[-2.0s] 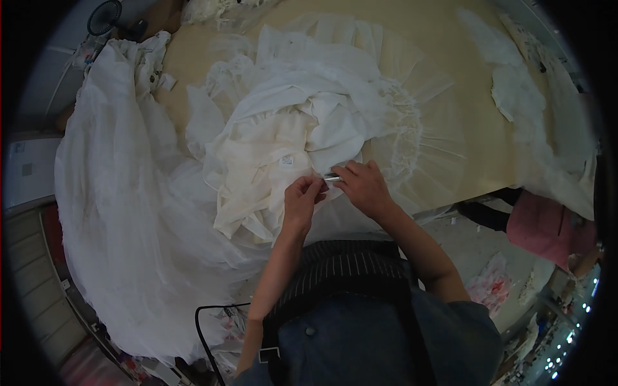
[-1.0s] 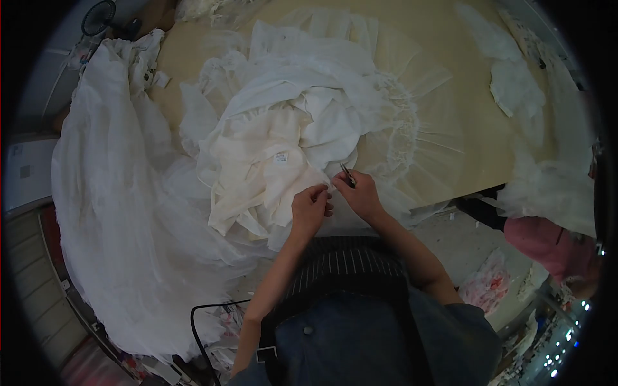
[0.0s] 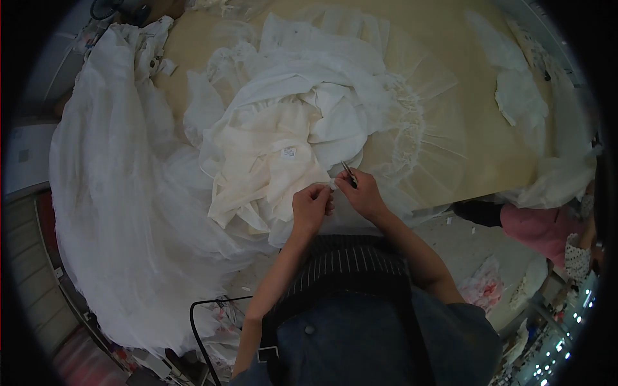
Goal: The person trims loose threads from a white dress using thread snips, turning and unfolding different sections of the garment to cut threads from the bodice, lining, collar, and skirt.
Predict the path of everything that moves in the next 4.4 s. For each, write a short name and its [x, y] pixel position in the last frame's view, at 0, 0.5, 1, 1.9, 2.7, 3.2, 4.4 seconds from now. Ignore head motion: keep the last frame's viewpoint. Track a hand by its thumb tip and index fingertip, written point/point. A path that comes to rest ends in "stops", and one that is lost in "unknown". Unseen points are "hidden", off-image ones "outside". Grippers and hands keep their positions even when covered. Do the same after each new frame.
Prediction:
metal thread snips: [350, 176] [335, 188] [335, 182] [343, 164] [338, 24] outside outside
white tulle dress with cream lining: [303, 124] [304, 125] [304, 125] [308, 116] [278, 126] [276, 103] outside
left hand: [328, 188]/[332, 191] [325, 188]/[327, 191] [333, 203]/[330, 206] [314, 194]/[317, 192] [267, 242]/[264, 231] [238, 144]/[247, 137] [224, 325]/[222, 320]
right hand: [339, 179]/[341, 180] [338, 185]/[339, 201] [338, 179]/[338, 194] [345, 165]/[344, 166] [328, 12]/[325, 20] [266, 164]/[263, 160] [81, 315]/[27, 264]

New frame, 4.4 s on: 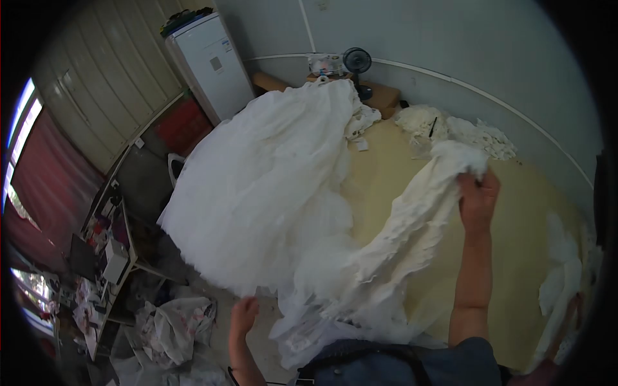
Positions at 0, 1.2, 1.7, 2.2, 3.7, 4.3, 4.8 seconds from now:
white tulle dress with cream lining: [391, 251] [406, 350] [192, 142] [258, 151] [249, 115] [255, 159] [271, 154]
stack of white tulle dresses: [266, 183] [266, 183] [266, 183] [266, 183] [266, 183] [318, 137] [334, 155]
left hand: [256, 302]/[256, 300] [379, 331]/[384, 318] [154, 228]/[145, 203] [257, 128]/[256, 119] [245, 113]/[241, 111] [246, 134]/[245, 140] [256, 132]/[258, 133]
right hand: [458, 167]/[455, 157] [524, 206]/[534, 165] [330, 85]/[339, 72] [363, 167]/[364, 170] [274, 115]/[273, 110] [275, 141]/[272, 135] [276, 148]/[276, 142]

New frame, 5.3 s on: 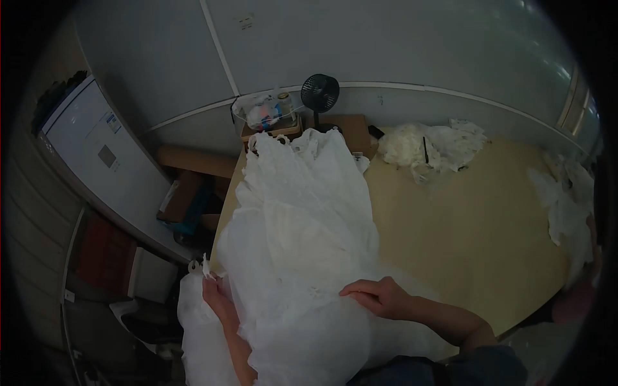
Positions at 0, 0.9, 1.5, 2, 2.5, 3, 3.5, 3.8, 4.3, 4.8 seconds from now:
white fabric tie strip: [208, 268] [490, 259] [470, 258] [464, 258] [471, 260] [468, 268] [463, 267] [464, 261] [465, 257] [454, 261]
left hand: [213, 278]/[219, 274] [478, 246]/[475, 255] [470, 251]/[468, 255] [461, 252]/[458, 255] [461, 258]/[457, 257] [460, 257]/[467, 248] [452, 265]/[453, 252] [449, 264]/[459, 255] [441, 263]/[446, 265] [416, 270]/[419, 270]
right hand: [356, 298]/[347, 295] [525, 222]/[517, 226] [461, 247]/[457, 248] [473, 255]/[468, 253] [480, 260]/[479, 259] [459, 248]/[453, 250] [470, 272]/[470, 270] [453, 256]/[449, 258] [469, 241]/[465, 245] [463, 255]/[466, 263]

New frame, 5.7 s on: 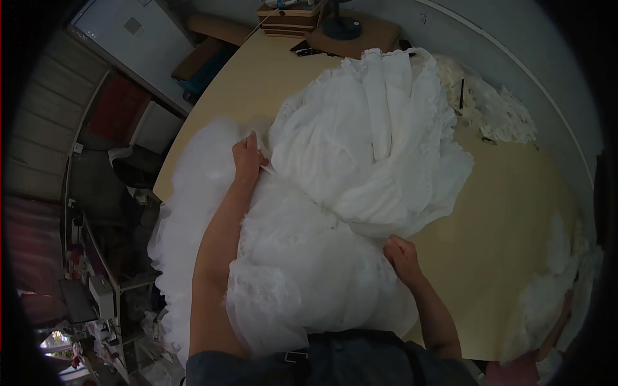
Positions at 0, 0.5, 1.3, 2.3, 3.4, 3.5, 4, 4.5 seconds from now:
white fabric tie strip: [275, 176] [337, 203] [385, 169] [340, 207] [343, 200] [337, 202] [347, 186] [340, 202]
left hand: [254, 130]/[259, 146] [290, 185]/[294, 182] [349, 155]/[333, 186] [326, 187]/[310, 206] [322, 207]/[329, 203] [326, 206]/[332, 198] [335, 192]/[331, 183] [315, 196]/[312, 197]
right hand: [384, 241]/[391, 252] [369, 225]/[375, 224] [399, 172]/[394, 205] [349, 220]/[360, 232] [359, 188]/[350, 192] [344, 208]/[338, 214] [332, 186]/[331, 185] [339, 198]/[342, 191]

